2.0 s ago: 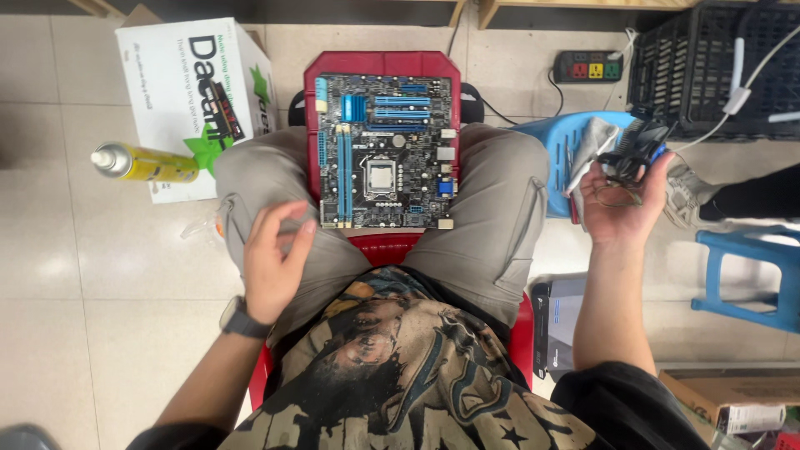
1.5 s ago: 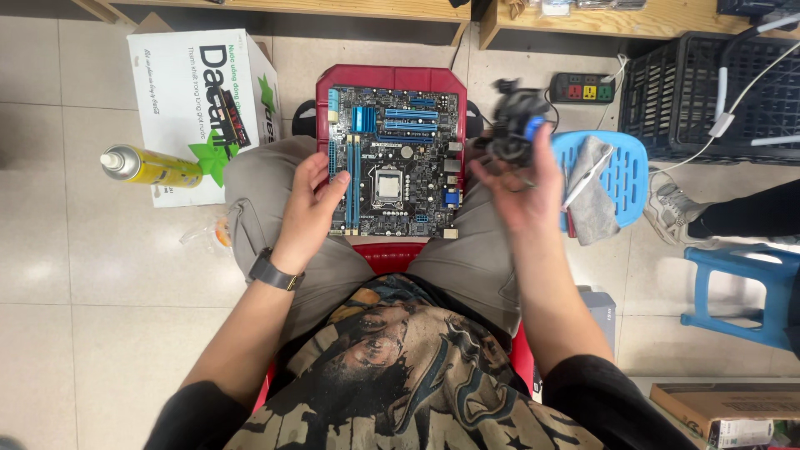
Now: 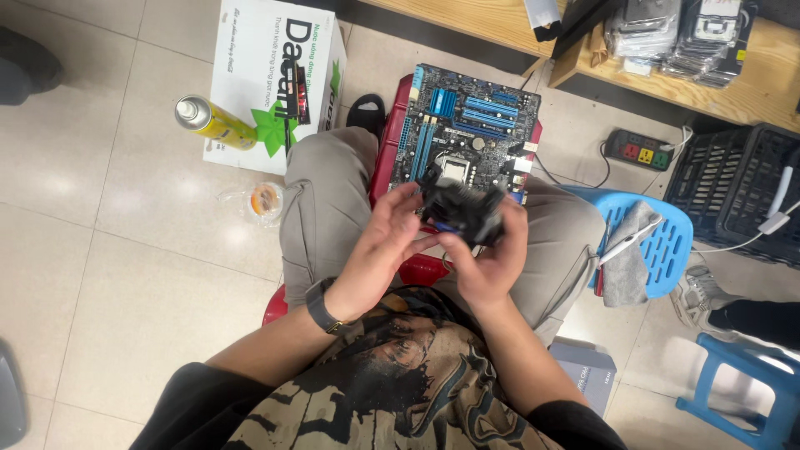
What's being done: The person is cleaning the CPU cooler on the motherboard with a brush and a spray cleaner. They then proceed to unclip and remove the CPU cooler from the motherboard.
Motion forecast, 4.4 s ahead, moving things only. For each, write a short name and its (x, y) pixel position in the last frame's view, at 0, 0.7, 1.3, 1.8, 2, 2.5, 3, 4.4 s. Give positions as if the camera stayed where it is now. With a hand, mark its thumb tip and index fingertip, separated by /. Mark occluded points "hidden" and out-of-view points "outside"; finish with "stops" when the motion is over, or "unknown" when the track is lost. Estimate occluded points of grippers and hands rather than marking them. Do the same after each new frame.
round finned CPU cooler: (460, 210) (403, 200) (450, 173) (457, 160) (454, 157) stops
white toothbrush: (629, 241) (629, 241) (629, 241) (629, 241) (629, 241) (629, 241) (629, 241) (634, 278)
left hand: (415, 223)/(422, 192) (379, 164)/(415, 163) (451, 174)/(433, 155) (460, 157)/(441, 147) (457, 159)/(433, 139) (271, 143)/(282, 171) (338, 236)/(291, 194) (209, 154)/(170, 145)
right hand: (447, 243)/(504, 212) (502, 250)/(511, 243) (521, 236)/(522, 236) (522, 235)/(521, 235) (521, 235)/(520, 234) (538, 238)/(556, 225) (576, 290)/(611, 263) (632, 297)/(632, 292)

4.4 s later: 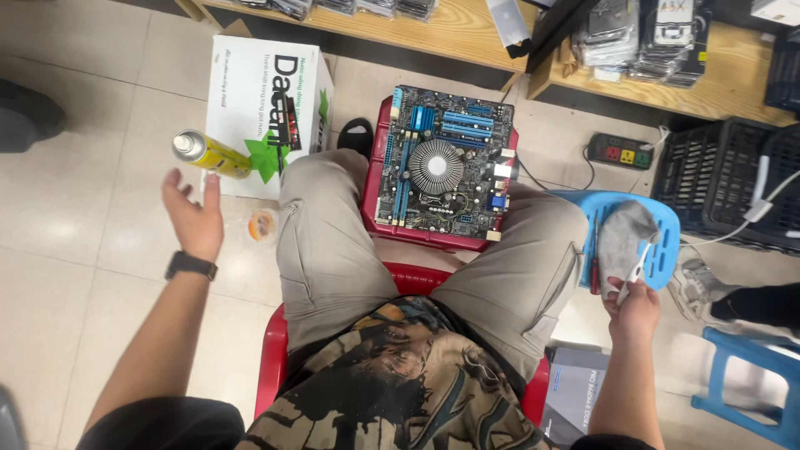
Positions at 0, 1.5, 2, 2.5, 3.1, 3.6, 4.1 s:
yellow spray can: (212, 154) (123, 213) (169, 228) (133, 225) (105, 222) (114, 226) (387, 222)
white toothbrush: (634, 271) (675, 241) (682, 252) (661, 233) (646, 232) (631, 231) (531, 216)
grey cloth: (624, 244) (744, 300) stops
left hand: (215, 180)/(179, 175) (18, 223)/outside (85, 224)/(134, 189) (115, 234)/(118, 201) (159, 222)/(196, 221) (293, 273)/(324, 223) (421, 225)/(402, 149)
right hand: (634, 291)/(633, 286) (649, 269)/(651, 264) (655, 280)/(654, 273) (637, 269)/(642, 255) (624, 268)/(629, 259) (616, 266)/(622, 254) (528, 262)/(546, 220)

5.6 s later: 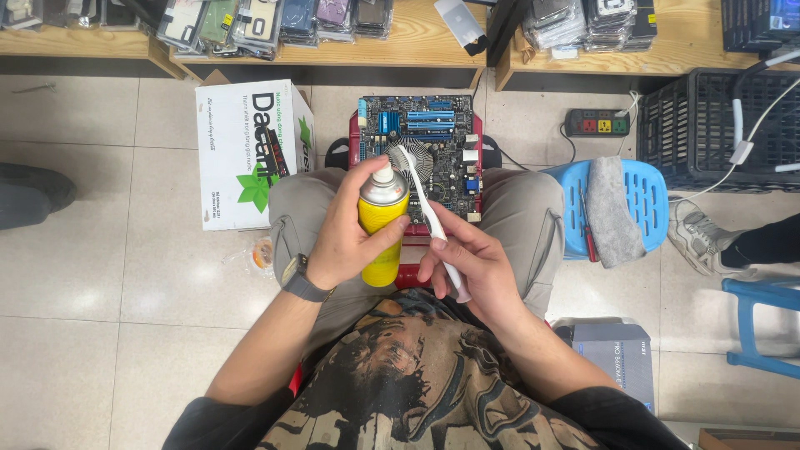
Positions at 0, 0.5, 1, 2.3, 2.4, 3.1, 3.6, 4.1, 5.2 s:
yellow spray can: (382, 225) (377, 225) (377, 225) (369, 226) (367, 224) (220, 182) (229, 198) (215, 195) (215, 193)
white toothbrush: (430, 219) (425, 221) (425, 222) (424, 222) (423, 222) (421, 186) (424, 187) (429, 185) (437, 175)
left hand: (403, 228)/(382, 165) (406, 223)/(384, 167) (406, 224)/(386, 169) (394, 224)/(375, 167) (390, 220)/(370, 164) (233, 179)/(167, 161) (239, 195)/(184, 187) (225, 197)/(166, 188) (415, 178)/(399, 156)
right hand: (438, 252)/(430, 210) (435, 255)/(423, 215) (436, 253)/(424, 213) (438, 250)/(419, 213) (437, 250)/(419, 213) (438, 218)/(436, 194) (442, 222)/(438, 199) (446, 221)/(442, 197) (451, 214)/(450, 189)

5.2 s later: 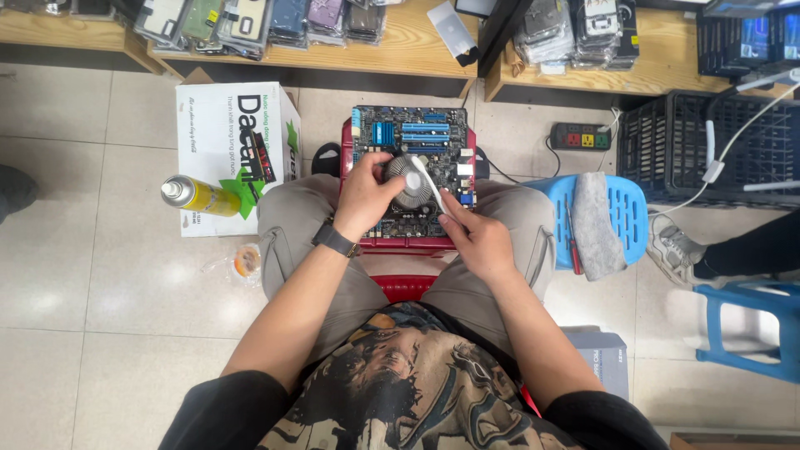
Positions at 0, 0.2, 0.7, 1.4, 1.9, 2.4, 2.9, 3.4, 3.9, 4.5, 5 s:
round finned CPU cooler: (411, 181) (409, 168) (420, 199) (376, 188) (366, 205) (370, 197) (365, 202) (375, 264) stops
white toothbrush: (432, 188) (438, 177) (477, 168) (406, 215) (372, 233) (378, 226) (379, 233) (418, 267) (423, 287) (427, 286) (413, 293)
left hand: (410, 189)/(393, 166) (392, 179)/(383, 154) (408, 218)/(406, 203) (325, 190)/(382, 175) (324, 182)/(372, 168) (321, 178)/(372, 170) (321, 183)/(370, 170) (343, 228)/(398, 225) (354, 228)/(410, 229) (348, 232)/(404, 231) (348, 231)/(402, 224)
right hand: (446, 227)/(445, 201) (450, 223)/(452, 195) (479, 212)/(484, 182) (428, 263)/(426, 236) (404, 271)/(395, 247) (407, 267)/(398, 243) (407, 275)/(400, 252) (445, 306)/(433, 283) (454, 319)/(440, 297) (458, 321)/(443, 297) (447, 324)/(434, 302)

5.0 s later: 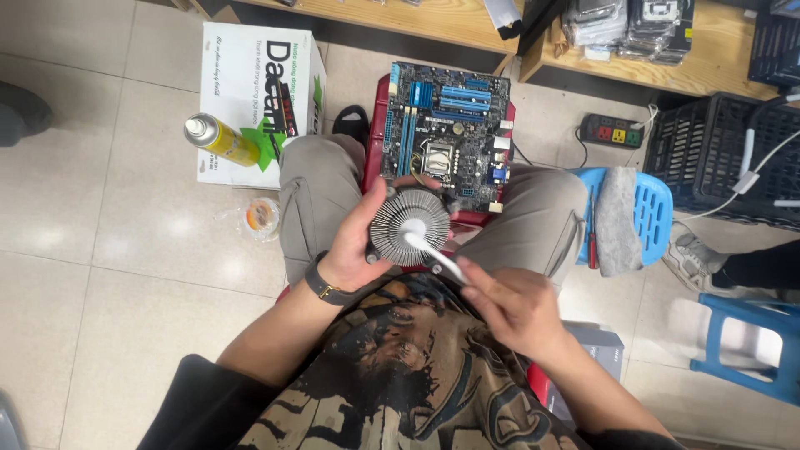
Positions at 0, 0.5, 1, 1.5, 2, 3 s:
round finned CPU cooler: (411, 226) (413, 219) (418, 224) (413, 214) (422, 208) (402, 175)
white toothbrush: (440, 257) (443, 244) (442, 245) (457, 239) (448, 234) (419, 217)
left hand: (386, 184)/(440, 185) (384, 180)/(439, 182) (388, 184)/(445, 187) (380, 174)/(439, 175) (388, 168)/(446, 170) (342, 150)/(406, 126)
right hand: (470, 293)/(462, 269) (472, 286)/(464, 257) (471, 283)/(462, 256) (488, 281)/(478, 253) (480, 275)/(472, 246) (447, 262)/(443, 233)

